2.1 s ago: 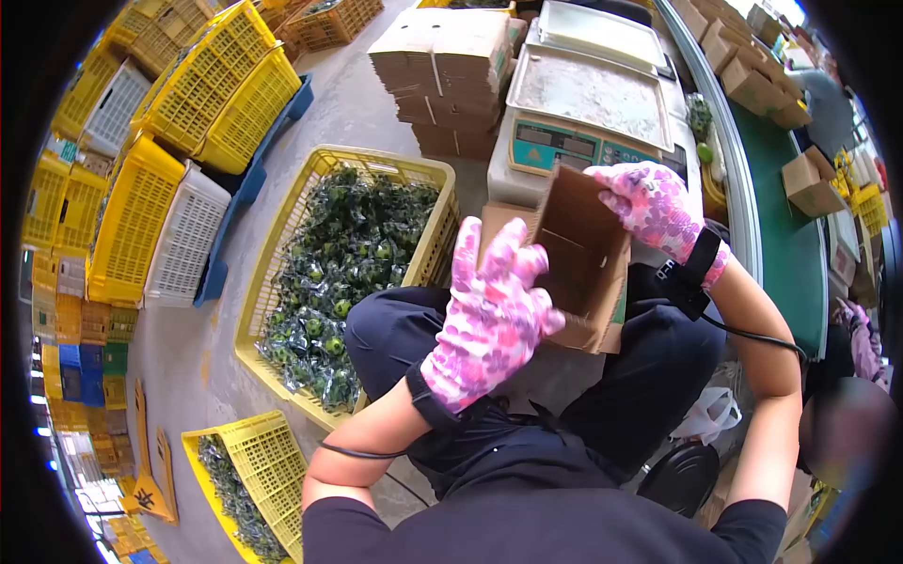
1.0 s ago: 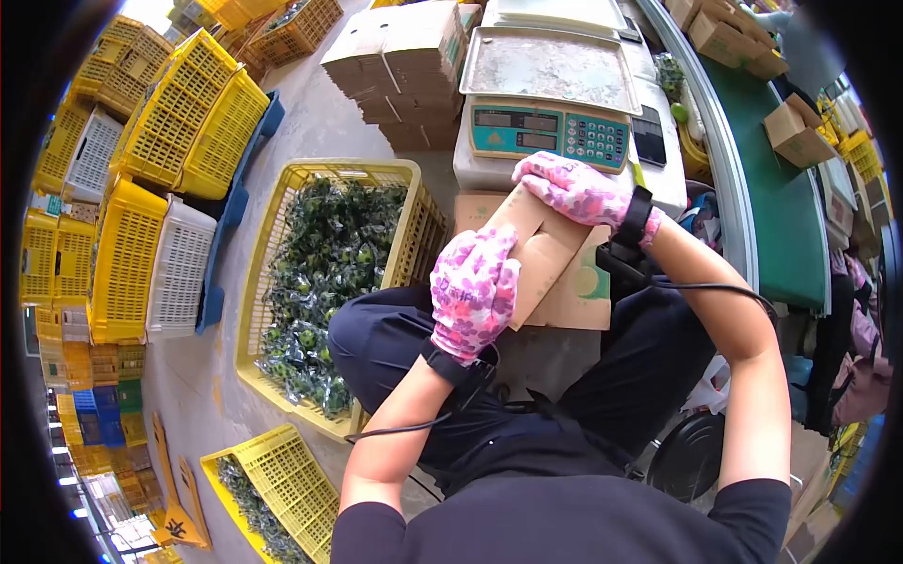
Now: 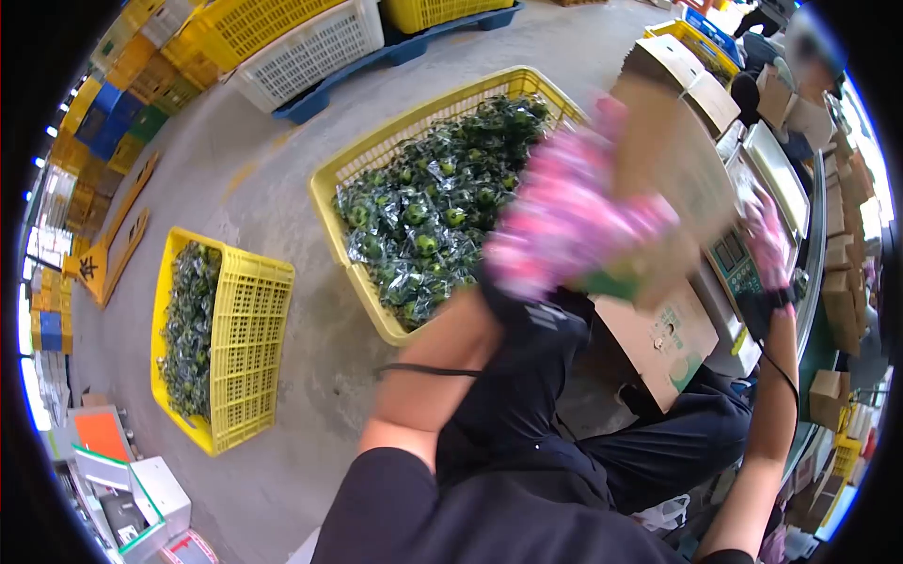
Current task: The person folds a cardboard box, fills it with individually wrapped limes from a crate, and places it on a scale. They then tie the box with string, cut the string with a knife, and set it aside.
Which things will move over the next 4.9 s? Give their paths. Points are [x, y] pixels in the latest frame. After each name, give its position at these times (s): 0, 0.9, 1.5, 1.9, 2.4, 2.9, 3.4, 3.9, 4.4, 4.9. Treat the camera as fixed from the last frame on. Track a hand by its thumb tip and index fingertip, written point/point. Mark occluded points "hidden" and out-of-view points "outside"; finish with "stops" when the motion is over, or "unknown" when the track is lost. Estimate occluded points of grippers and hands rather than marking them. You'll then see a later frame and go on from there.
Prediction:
brown cardboard box with green print: [663, 190] [385, 173] [381, 161] [395, 156] [379, 162] [367, 167] [346, 170] [418, 162] [331, 185] [338, 189]
handful of wrapped limes: hidden [454, 274] [447, 260] [514, 107] [376, 177] [370, 175] [357, 174] hidden hidden hidden
handful of wrapped limes: hidden hidden hidden hidden hidden hidden [415, 235] [458, 81] [341, 165] [351, 194]
left hand: [650, 223]/[613, 138] [326, 207]/[340, 185] [323, 200]/[341, 176] [341, 192]/[361, 171] [348, 191]/[366, 174] [348, 205]/[365, 188] [345, 203]/[365, 187] [357, 186]/[376, 171] [341, 199]/[360, 183] [346, 200]/[365, 184]
right hand: [743, 215]/[744, 185] [480, 286]/[452, 266] [459, 254]/[453, 253] [544, 72]/[504, 91] [447, 145]/[447, 119] [421, 244]/[427, 206] [412, 238]/[413, 217] [477, 70]/[468, 69] [445, 226]/[439, 182] [463, 185]/[460, 167]

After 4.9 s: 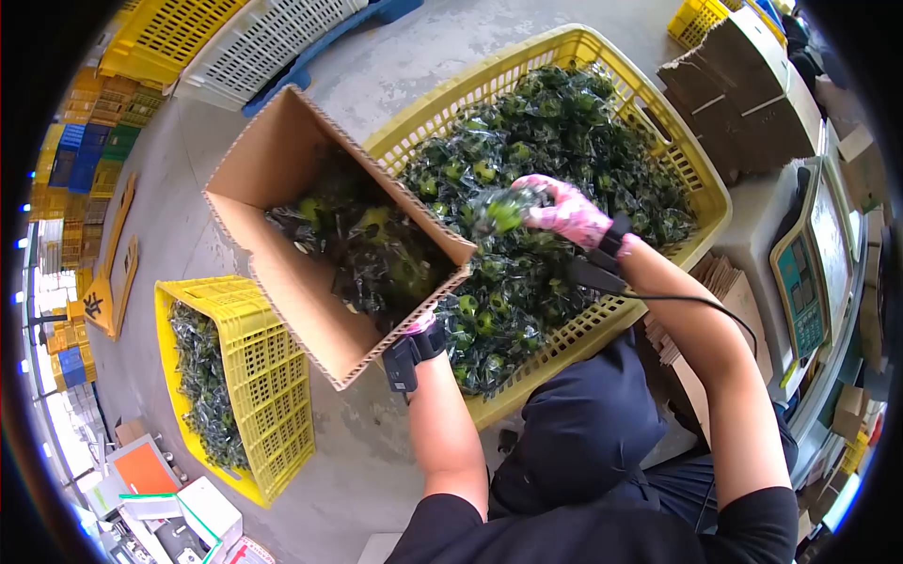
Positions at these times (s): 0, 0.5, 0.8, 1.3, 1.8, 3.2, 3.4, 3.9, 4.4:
brown cardboard box with green print: [339, 237] [415, 197] [470, 206] [397, 189] [479, 202] [869, 280] [869, 290] stops
left hand: [355, 262]/[377, 225] [378, 256]/[410, 204] [397, 248]/[423, 206] [371, 250]/[392, 216] [404, 242]/[431, 216] [851, 216]/[848, 207] [864, 204]/[856, 191] [871, 221]/[858, 202] [873, 263]/[862, 259]
right hand: [522, 221]/[512, 189] [496, 255]/[433, 133] [478, 222]/[475, 187] [571, 170]/[556, 148] [652, 192]/[651, 138] unknown

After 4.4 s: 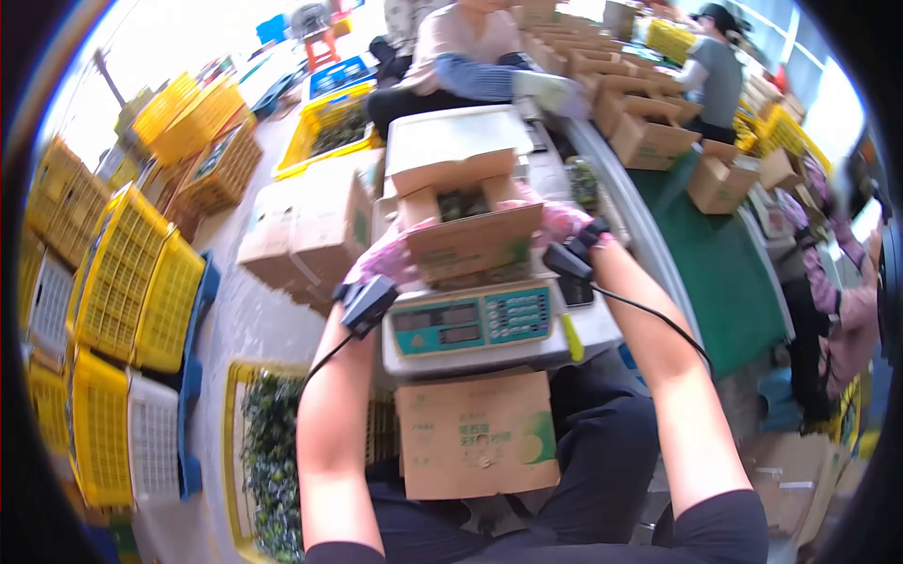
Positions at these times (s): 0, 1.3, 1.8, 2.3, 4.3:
brown cardboard box with green print: [466, 223] [707, 244] stops
brown cardboard box with green print: [476, 434] [477, 455] [430, 509] [445, 495] [192, 523]
left hand: [417, 225]/[433, 224] [411, 462]/[409, 460] [348, 495]/[376, 481] [451, 481]/[371, 457] [210, 531]/[211, 513]
right hand: [519, 195]/[502, 191] [697, 311]/[689, 285] [511, 515]/[472, 491] [466, 494]/[446, 452] [290, 422]/[254, 375]

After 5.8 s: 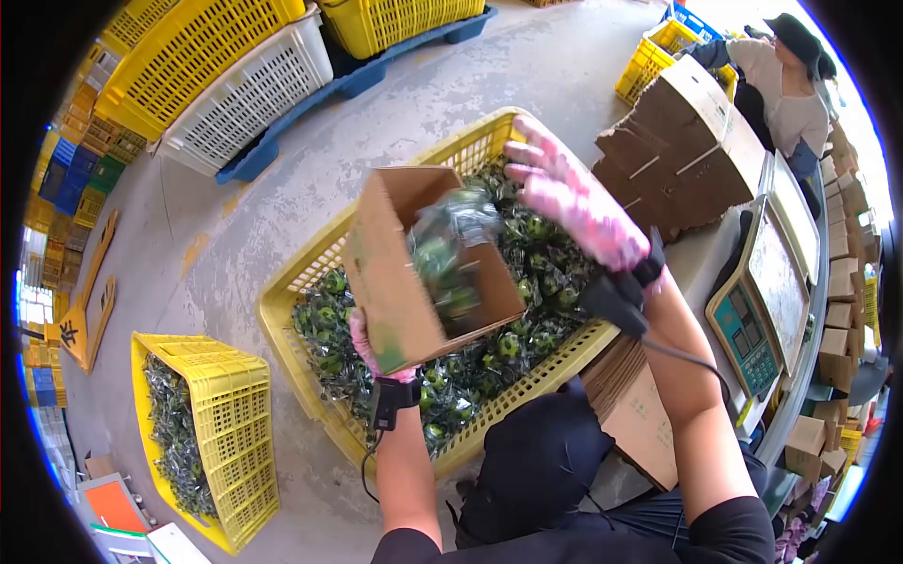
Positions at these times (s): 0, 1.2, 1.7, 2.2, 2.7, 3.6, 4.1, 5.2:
brown cardboard box with green print: [430, 268] [412, 279] [370, 276] [382, 283] [439, 281] [782, 317] [796, 406] [842, 320]
handful of wrapped limes: [451, 254] [389, 287] hidden hidden hidden hidden hidden hidden
handful of wrapped limes: hidden [553, 238] [366, 267] [383, 287] hidden hidden hidden hidden
handful of wrapped limes: hidden hidden hidden [481, 293] [486, 270] hidden hidden hidden
left hand: [347, 317]/[363, 293] [350, 314]/[373, 284] [350, 303]/[379, 270] [363, 315]/[384, 289] [354, 326]/[381, 290] [705, 282]/[727, 273] [763, 366]/[771, 363] [800, 265]/[799, 270]
right hand: [526, 188]/[521, 133] [543, 239]/[536, 210] [490, 242]/[494, 172] [487, 315]/[476, 284] [526, 300]/[527, 197] [825, 356]/[831, 331] [830, 421]/[830, 400] [847, 328]/[848, 316]

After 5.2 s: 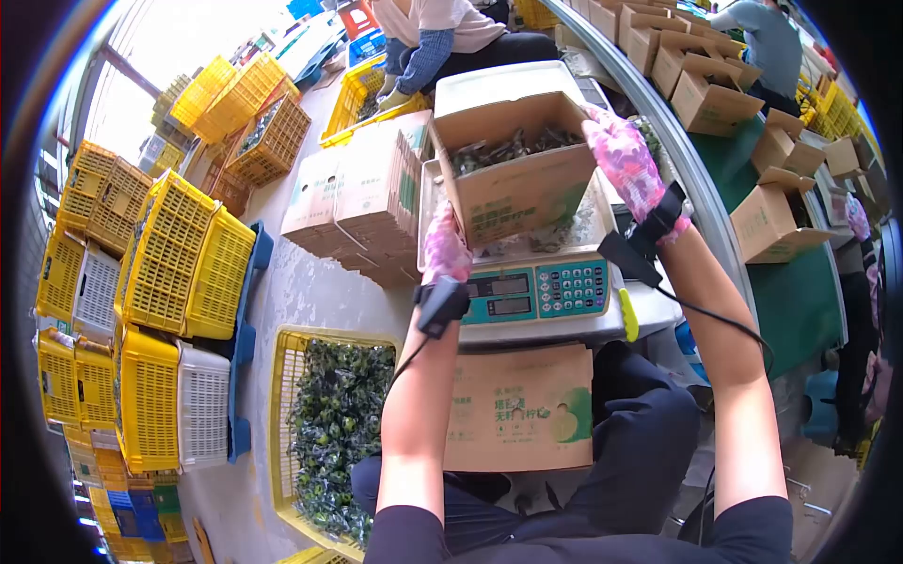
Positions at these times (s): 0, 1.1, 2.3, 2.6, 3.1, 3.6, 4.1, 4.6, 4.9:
plastic-wrapped lime: hidden hidden [495, 138] [387, 191] [409, 212] [363, 260] [306, 482] hidden hidden
plastic-wrapped lime: hidden hidden hidden hidden hidden [413, 187] [345, 380] [369, 418] [366, 416]
left hand: [445, 199]/[467, 191] [405, 180]/[420, 174] [406, 210]/[387, 186] [396, 195]/[424, 179] [398, 219]/[431, 199] [339, 268]/[383, 242] [303, 482]/[303, 475] [331, 428]/[320, 424] [317, 423]/[316, 423]
right hand: [584, 124]/[581, 109] [589, 104]/[578, 106] [513, 168]/[485, 115] [424, 204]/[383, 168] [496, 218]/[511, 198] [430, 228]/[393, 160] [344, 390]/[344, 379] [364, 429]/[364, 416] [360, 423]/[362, 413]

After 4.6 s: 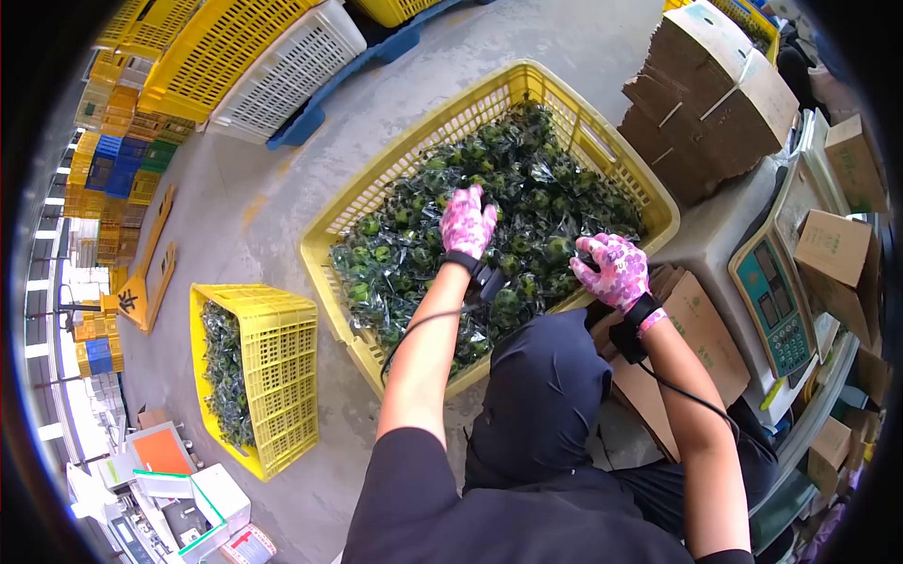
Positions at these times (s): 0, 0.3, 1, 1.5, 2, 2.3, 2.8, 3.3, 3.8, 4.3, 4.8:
plastic-wrapped lime: [593, 257] [593, 253] [559, 245] hidden hidden hidden hidden hidden hidden hidden hidden
plastic-wrapped lime: hidden hidden hidden hidden hidden hidden [414, 261] [404, 234] hidden hidden hidden
left hand: [491, 209]/[479, 192] [470, 187]/[467, 185] [443, 191]/[420, 178] [540, 237]/[536, 217] [409, 256]/[397, 233] [403, 263]/[385, 245] [419, 260]/[411, 254] [383, 236]/[392, 219] [470, 257]/[441, 247] [749, 253]/[738, 249] [871, 285]/[853, 253]
right hand: [576, 263]/[583, 247] [579, 253]/[586, 243] [549, 248]/[569, 228] [555, 246]/[551, 225] [562, 233]/[571, 209] [565, 238]/[562, 209] [564, 242]/[562, 223] [569, 242]/[566, 240] [567, 257]/[569, 229] [769, 296]/[823, 256] unknown

